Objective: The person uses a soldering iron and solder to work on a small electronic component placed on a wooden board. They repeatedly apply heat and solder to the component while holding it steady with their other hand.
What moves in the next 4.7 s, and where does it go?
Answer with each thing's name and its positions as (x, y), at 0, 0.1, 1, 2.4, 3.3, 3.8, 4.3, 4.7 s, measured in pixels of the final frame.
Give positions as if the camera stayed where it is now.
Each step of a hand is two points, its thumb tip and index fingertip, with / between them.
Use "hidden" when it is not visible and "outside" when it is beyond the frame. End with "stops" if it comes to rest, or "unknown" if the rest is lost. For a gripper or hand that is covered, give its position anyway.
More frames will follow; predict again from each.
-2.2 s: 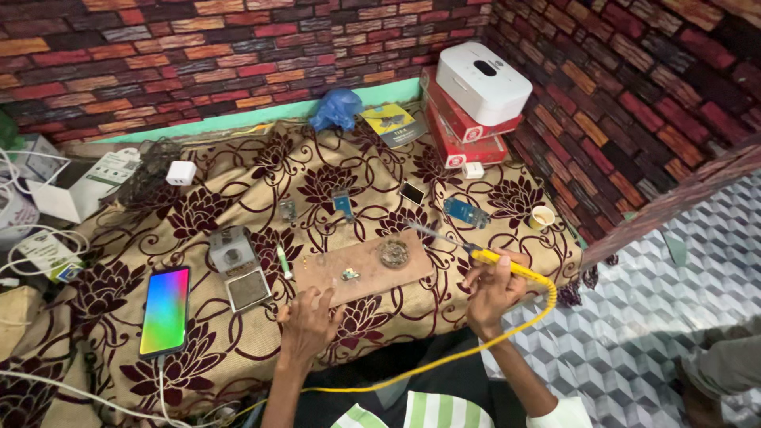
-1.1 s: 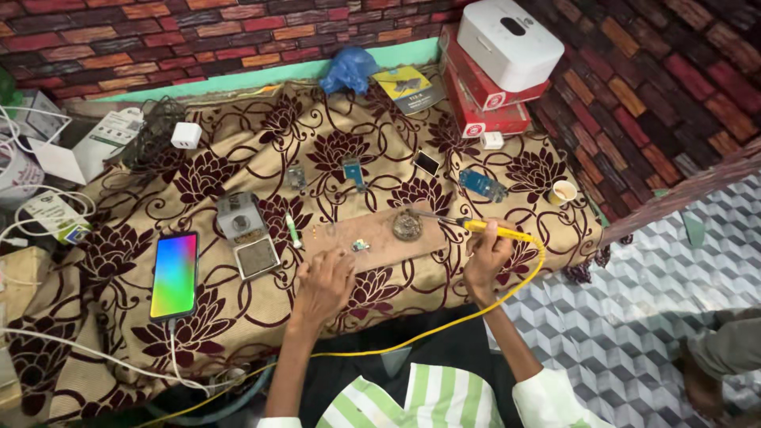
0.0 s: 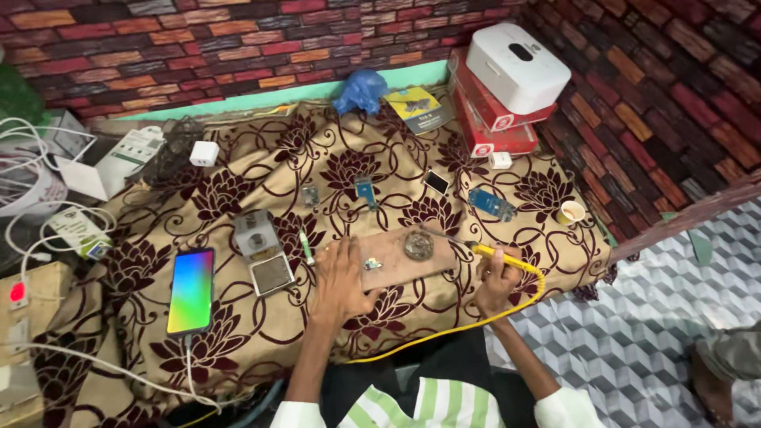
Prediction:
yellow soldering iron: (484, 251) (482, 258) (460, 273) (458, 269) (452, 278) stops
left hand: (378, 291)/(350, 239) (380, 292)/(354, 238) (383, 285)/(378, 265) (380, 273)/(365, 253) (378, 273)/(367, 251) (381, 273)/(367, 253) (374, 275)/(368, 249) (375, 277)/(369, 252)
right hand: (500, 251)/(493, 250) (499, 259)/(491, 257) (483, 272)/(470, 268) (480, 269)/(468, 269) (473, 271)/(463, 275) stops

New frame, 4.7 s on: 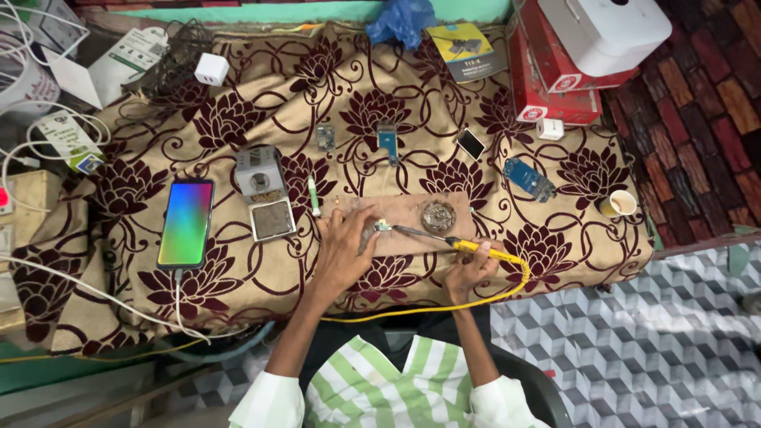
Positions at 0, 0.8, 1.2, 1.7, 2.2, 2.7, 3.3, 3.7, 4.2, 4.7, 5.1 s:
left hand: (376, 235)/(373, 207) (208, 224)/(169, 226) (209, 231)/(165, 223) (204, 229)/(154, 224) (209, 226)/(164, 228) (222, 231)/(152, 224) (277, 239)/(235, 215) (388, 238)/(377, 209) (386, 238)/(378, 218) (383, 239)/(378, 221) (385, 247)/(368, 227)

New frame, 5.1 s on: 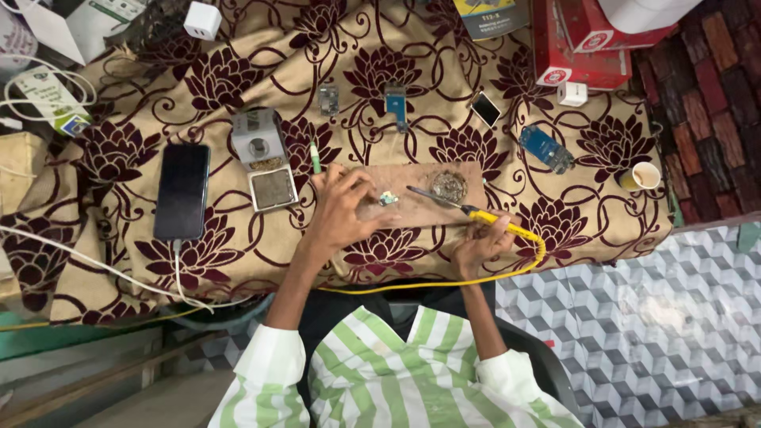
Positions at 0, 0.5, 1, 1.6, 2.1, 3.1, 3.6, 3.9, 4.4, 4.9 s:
small green circuit board: (388, 199) (388, 199) (388, 199) (392, 200) (389, 218) (392, 201) (393, 198) (395, 210) stops
left hand: (391, 222)/(374, 200) (377, 219)/(381, 206) (392, 214)/(381, 186) (399, 238)/(386, 204) (382, 228)/(382, 219) (387, 204)/(379, 175) (396, 212)/(384, 191) (369, 193)/(358, 181) (313, 168)/(313, 155) (318, 155)/(315, 144)

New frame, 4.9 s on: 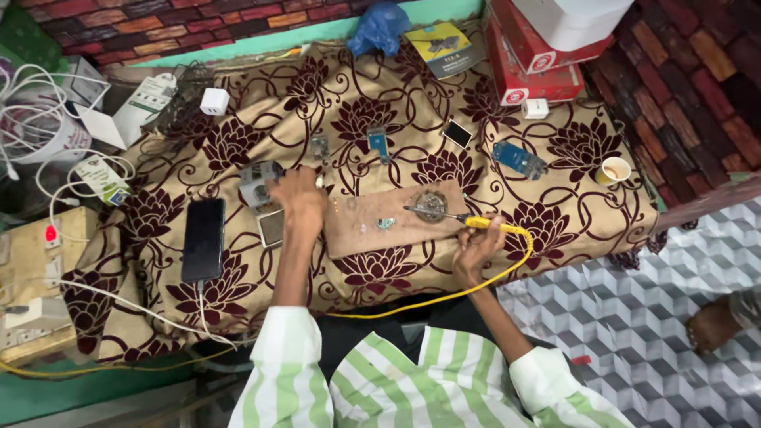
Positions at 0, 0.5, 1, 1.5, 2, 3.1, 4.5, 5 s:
green and white screwdriver: (320, 181) (346, 222) (350, 212) (356, 221) (357, 217) (358, 220) stops
left hand: (314, 186)/(311, 177) (349, 222)/(348, 219) (351, 210)/(351, 211) (362, 220)/(360, 222) (362, 217)/(359, 217) (363, 219)/(360, 222) stops
right hand: (501, 221)/(486, 218) (504, 225)/(488, 220) (502, 231)/(488, 229) (500, 227)/(486, 228) (493, 224)/(484, 230) (486, 223)/(475, 230) stops

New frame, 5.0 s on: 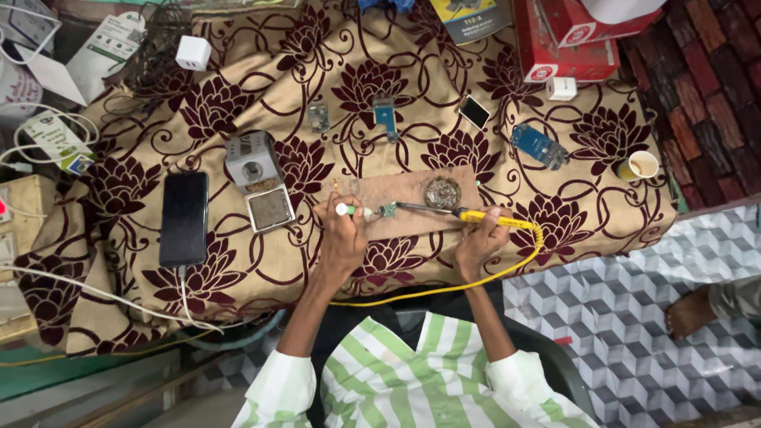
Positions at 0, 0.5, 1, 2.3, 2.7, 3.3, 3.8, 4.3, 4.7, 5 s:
yellow soldering iron: (472, 215) (472, 217) (479, 218) (503, 214) (486, 216) (477, 220) stops
right hand: (496, 210)/(483, 215) (496, 210)/(483, 216) (506, 212)/(491, 218) (531, 210)/(514, 215) (515, 212)/(500, 218) (506, 212)/(493, 218) (502, 214)/(486, 217) stops

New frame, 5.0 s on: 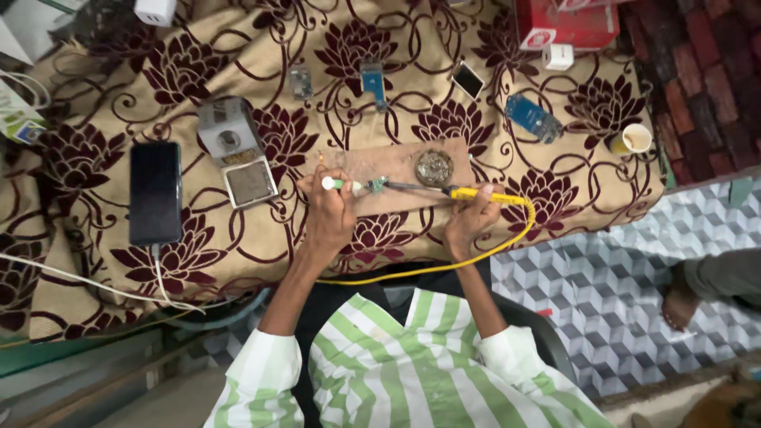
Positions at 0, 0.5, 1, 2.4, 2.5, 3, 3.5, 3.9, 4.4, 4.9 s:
yellow soldering iron: (463, 193) (463, 194) (460, 192) (437, 169) (437, 180) (469, 202) (477, 196) (470, 198) stops
right hand: (491, 187)/(474, 191) (487, 188)/(474, 195) (485, 182)/(474, 190) (436, 166)/(435, 168) (435, 177)/(437, 170) (493, 206)/(485, 202) (509, 200)/(492, 195) (502, 197)/(489, 195) (497, 200)/(484, 197) (494, 201)/(482, 198)

